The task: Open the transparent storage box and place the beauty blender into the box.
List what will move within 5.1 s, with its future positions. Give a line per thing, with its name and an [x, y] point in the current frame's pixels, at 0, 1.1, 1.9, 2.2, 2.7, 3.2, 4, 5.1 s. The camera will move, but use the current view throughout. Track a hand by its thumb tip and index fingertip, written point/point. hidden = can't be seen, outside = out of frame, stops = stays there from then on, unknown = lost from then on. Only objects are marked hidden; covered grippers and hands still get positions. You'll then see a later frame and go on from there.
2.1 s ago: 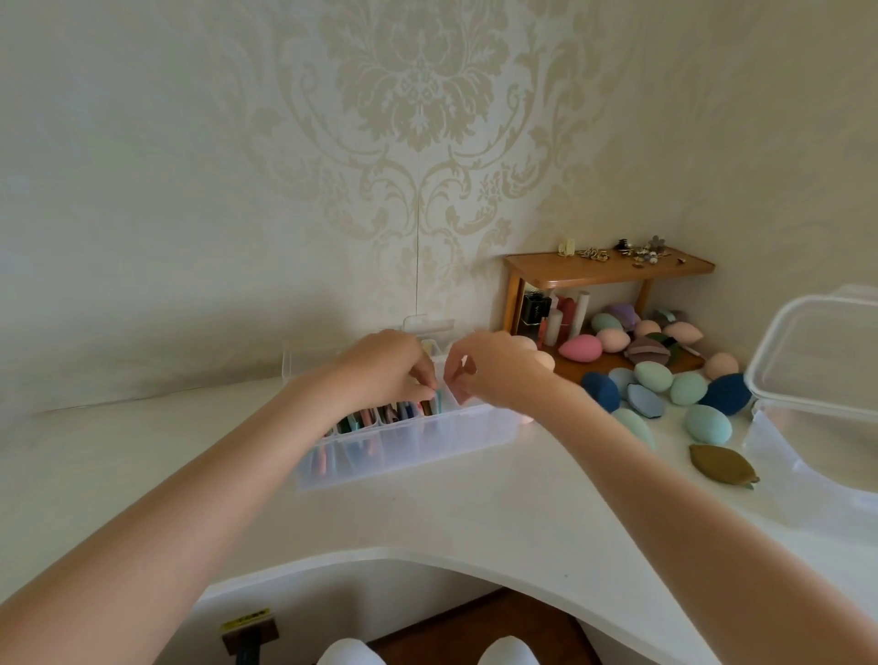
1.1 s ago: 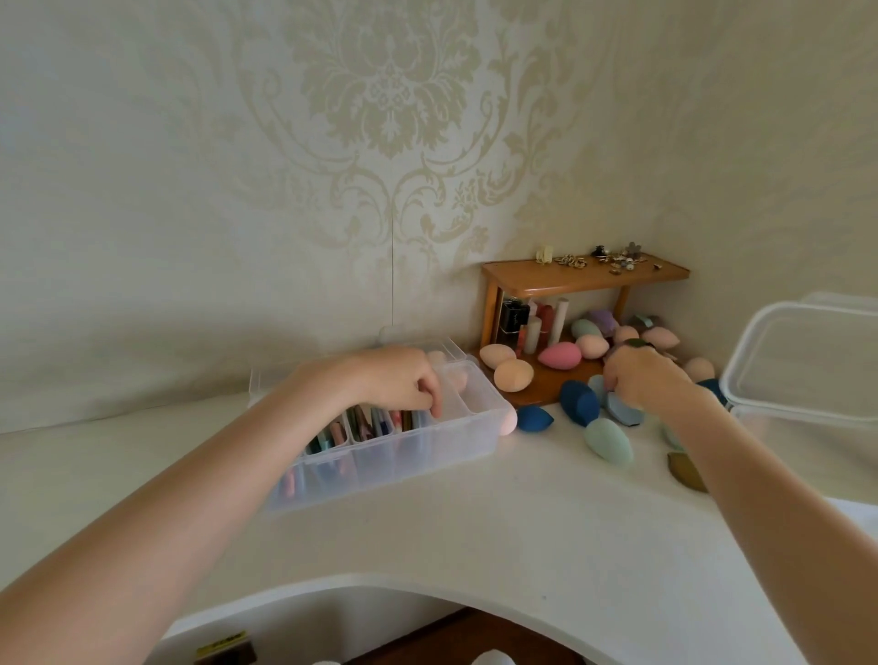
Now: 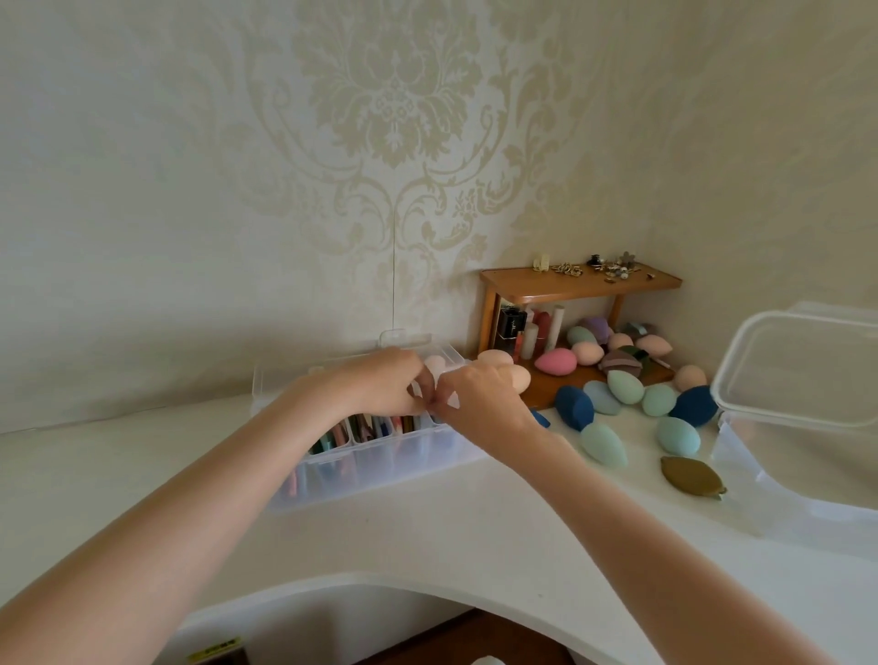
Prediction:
grey-blue flat puff: [601, 398] [477, 353] [438, 412] stops
mauve flat puff with ribbon: [620, 363] [620, 363] [620, 363] [620, 363] [616, 363] [613, 362] [465, 395] hidden
left hand: [420, 403]/[434, 413] [433, 400]/[436, 411] [433, 387]/[425, 390] [428, 386]/[422, 391] [471, 360]/[472, 370] [473, 368]/[476, 380] [457, 397]/[466, 380] [467, 409]/[466, 408]
right hand: [429, 386]/[440, 395] [479, 340]/[482, 320] [440, 388]/[436, 385] [447, 381]/[442, 380] [588, 336]/[587, 344] [614, 369]/[619, 341] [457, 377]/[459, 375] [598, 353]/[613, 347]

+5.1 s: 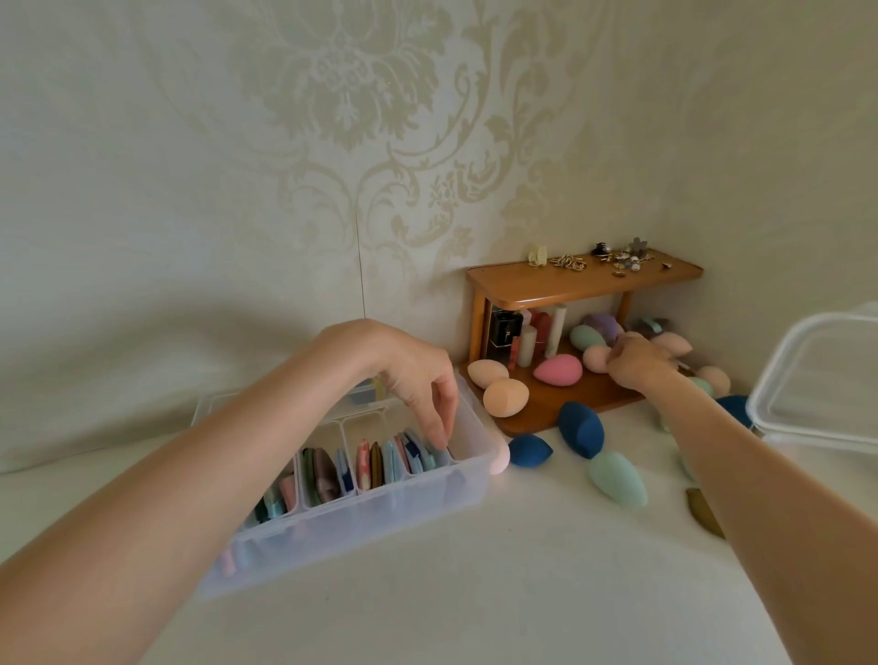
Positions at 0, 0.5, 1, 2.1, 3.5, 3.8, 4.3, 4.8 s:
dark green round puff: hidden [610, 366] [457, 443] stops
purple flat puff: [604, 326] [604, 326] [604, 326] [601, 322] [467, 436] stops
brown flat puff: hidden hidden hidden hidden hidden hidden [648, 327] [637, 346]
left hand: [450, 448]/[450, 443] [448, 448]/[449, 442] [442, 440]/[452, 433] [505, 381]/[511, 385] [455, 413]/[459, 421] [491, 379]/[496, 385] [513, 373]/[517, 380] [515, 386]/[519, 391]
right hand: [606, 357]/[624, 349] [600, 340]/[597, 332] [453, 404]/[458, 405] [588, 325]/[593, 317] [450, 413]/[444, 417] [595, 338]/[583, 345] [625, 337]/[639, 333] [612, 372]/[627, 359]

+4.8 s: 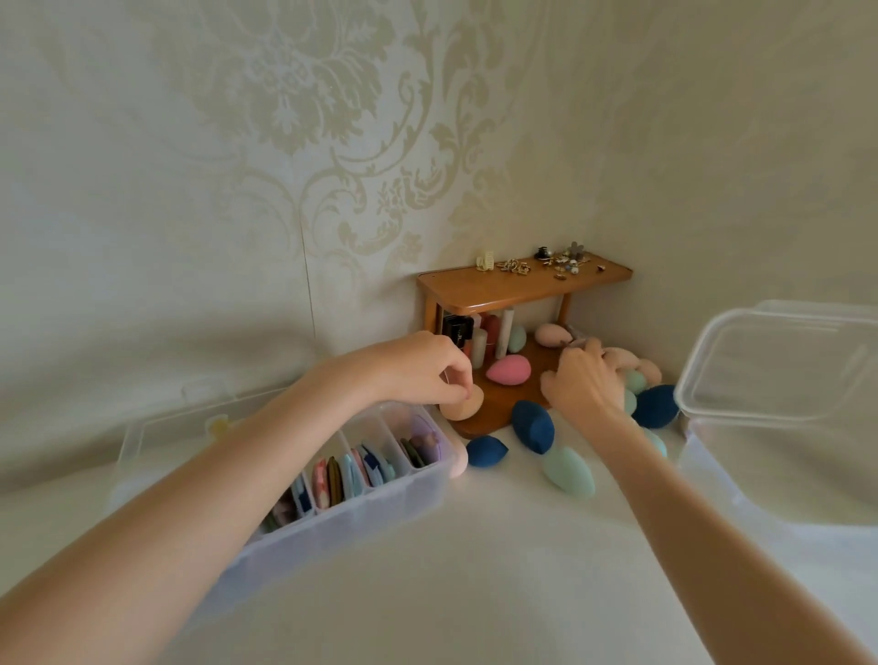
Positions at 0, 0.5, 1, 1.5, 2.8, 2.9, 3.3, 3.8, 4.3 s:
clear divided box with yellow handle: [305, 507] [305, 507] [305, 507] [305, 507] [211, 550] [208, 551] [156, 596] stops
brown flat puff: [579, 344] [428, 387] [409, 396] [392, 432] hidden hidden [322, 504] hidden hidden
lilac flat puff: hidden hidden hidden hidden hidden hidden [398, 414] [341, 467] [336, 476]
left hand: [470, 390]/[474, 394] [406, 423]/[420, 429] [352, 421]/[375, 420] [371, 452]/[381, 451] [295, 467]/[298, 469] [291, 471]/[302, 468] [282, 476]/[286, 477] [329, 498]/[318, 514] [301, 472]/[295, 490]
right hand: [558, 370]/[570, 357] [449, 364]/[438, 362] [423, 386]/[427, 381] [371, 426]/[381, 407] [334, 439]/[326, 458] [320, 442]/[314, 455] [380, 413]/[371, 414] [328, 486]/[329, 476] [334, 488]/[333, 462]

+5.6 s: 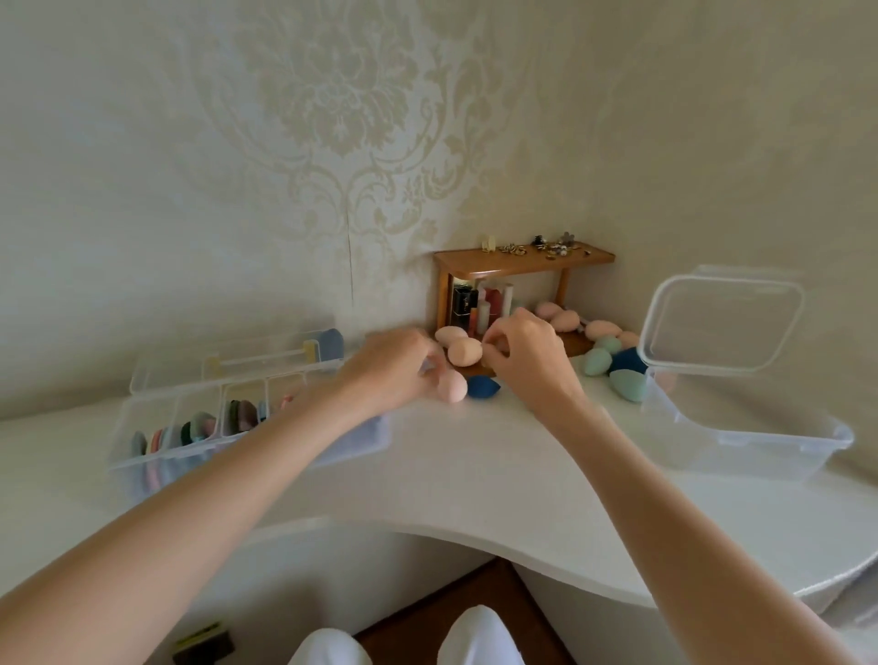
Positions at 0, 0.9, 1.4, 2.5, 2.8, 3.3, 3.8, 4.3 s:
clear divided box with yellow handle: [247, 432] [247, 432] [247, 432] [247, 432] [247, 432] [247, 432] [267, 427] [206, 441]
olive leaf-shaped puff: hidden [280, 381] [268, 375] [255, 405] [260, 404] [267, 402] [269, 411] [269, 411]
left hand: [439, 369]/[445, 373] [236, 400]/[256, 395] [268, 406]/[262, 408] [254, 401]/[228, 414] [237, 394]/[220, 397] [242, 407]/[255, 414] [131, 377]/[140, 354] [69, 368]/[64, 341]
right hand: [492, 338]/[487, 346] [271, 370]/[281, 351] [256, 374]/[267, 354] [257, 402]/[256, 414] [258, 400]/[254, 404] [239, 414]/[249, 406] [360, 326]/[365, 328] [315, 357]/[319, 329]

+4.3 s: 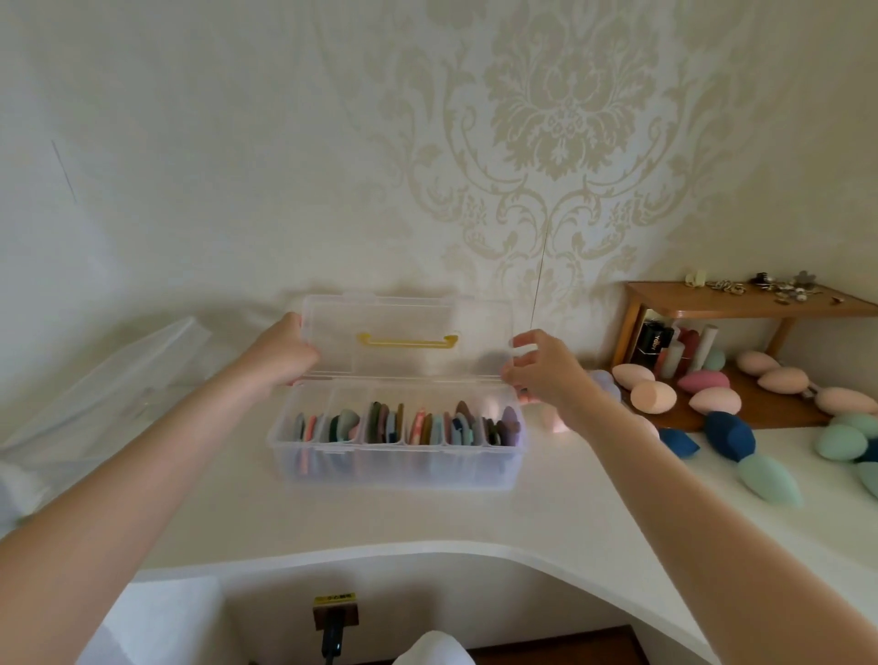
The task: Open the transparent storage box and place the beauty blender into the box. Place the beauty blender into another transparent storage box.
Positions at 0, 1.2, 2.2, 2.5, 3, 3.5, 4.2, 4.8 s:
clear divided box with yellow handle: [398, 436] [348, 435] [324, 376] stops
clear tub with hinged lid: outside outside outside outside outside [508, 320] [512, 336] [528, 428]
pale pink beauty blender: [475, 412] [475, 412] [475, 412] [475, 412] [475, 412] [475, 412] [578, 413] [651, 327]
left hand: [313, 352]/[309, 328] [327, 437]/[334, 407] [473, 395]/[478, 358] [712, 448]/[729, 410] [753, 420]/[764, 390] [463, 300]/[478, 267] [437, 303]/[458, 274] [462, 375]/[472, 363]
right hand: [504, 377]/[508, 349] [415, 444]/[415, 393] [522, 393]/[512, 368] [837, 452]/[821, 415] outside/[869, 426] [527, 368]/[522, 337] [577, 421]/[566, 412] [642, 325]/[668, 318]

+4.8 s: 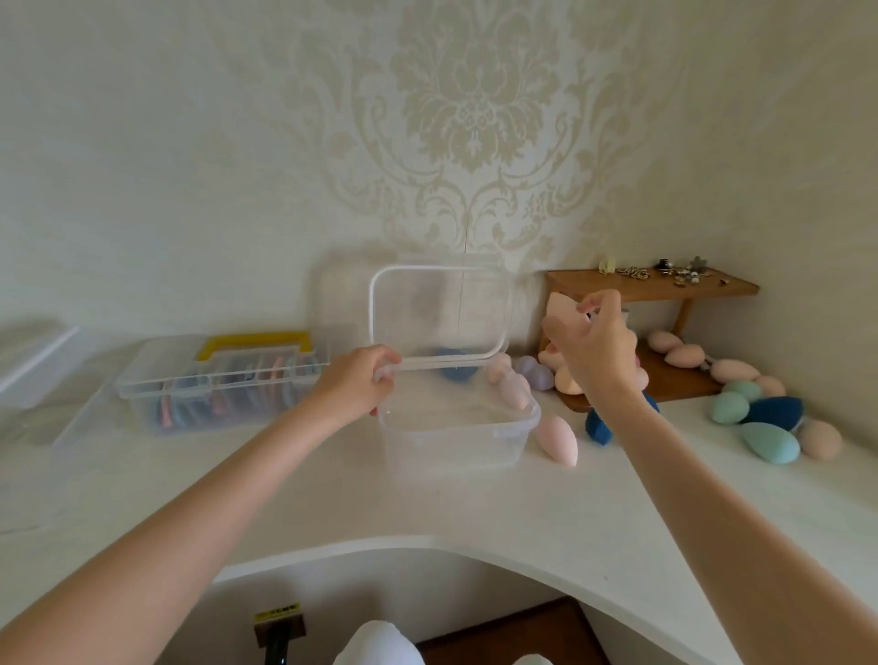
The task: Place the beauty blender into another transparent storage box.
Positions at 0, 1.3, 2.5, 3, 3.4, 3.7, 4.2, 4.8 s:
pale pink beauty blender: [562, 313] [392, 401] hidden hidden hidden hidden [384, 419] [397, 416]
light pink beauty blender: [557, 440] [540, 341] [415, 401] [419, 402] [418, 404] [417, 408] [411, 408] [423, 404]
peach-pink beauty blender: [513, 391] [513, 391] [513, 391] [531, 343] [449, 399] [444, 399] [439, 390] [449, 387]
navy blue beauty blender: [456, 365] [456, 365] [456, 365] [456, 365] [456, 365] [456, 365] [456, 365] [509, 331]
left hand: [388, 371]/[399, 358] [386, 384]/[397, 376] [411, 396]/[421, 376] [424, 393]/[422, 376] [421, 390]/[422, 362] [446, 386]/[437, 358] [439, 393]/[423, 379] [448, 386]/[437, 374]
right hand: [554, 312]/[578, 304] [539, 336]/[527, 321] [481, 333]/[480, 336] [529, 346]/[540, 332] [451, 392]/[464, 396] [442, 392]/[453, 407] [474, 358]/[472, 348] [508, 329]/[512, 311]

